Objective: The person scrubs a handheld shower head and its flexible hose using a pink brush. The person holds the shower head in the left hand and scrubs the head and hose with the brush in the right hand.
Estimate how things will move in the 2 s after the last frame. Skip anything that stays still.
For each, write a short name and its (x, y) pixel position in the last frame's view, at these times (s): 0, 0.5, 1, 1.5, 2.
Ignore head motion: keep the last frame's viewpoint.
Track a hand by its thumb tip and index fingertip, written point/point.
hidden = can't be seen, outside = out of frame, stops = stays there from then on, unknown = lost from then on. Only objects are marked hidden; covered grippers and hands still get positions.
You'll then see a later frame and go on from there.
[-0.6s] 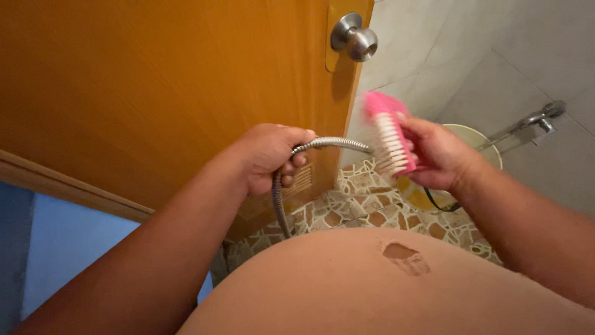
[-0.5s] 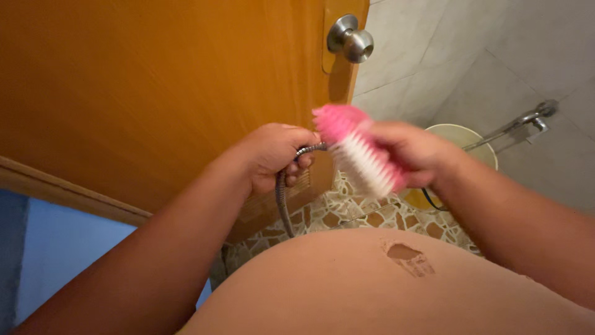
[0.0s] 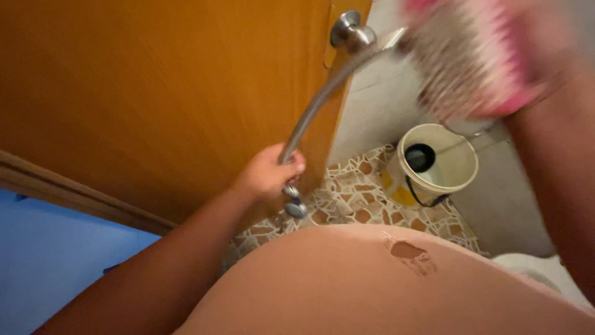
pink scrub brush: (470, 58) (428, 137) (470, 195) (527, 166) (501, 148)
handheld shower head with metal hose: (288, 172) (294, 174) (405, 161) (451, 152) (441, 137)
left hand: (306, 165)/(303, 164) (289, 129)/(297, 152) (369, 116)/(392, 138) (417, 115)/(440, 132) (431, 107)/(447, 117)
right hand: (437, 16)/(402, 45) (424, 118)/(413, 133) (462, 200)/(472, 184) (526, 181)/(542, 154) (501, 157)/(517, 140)

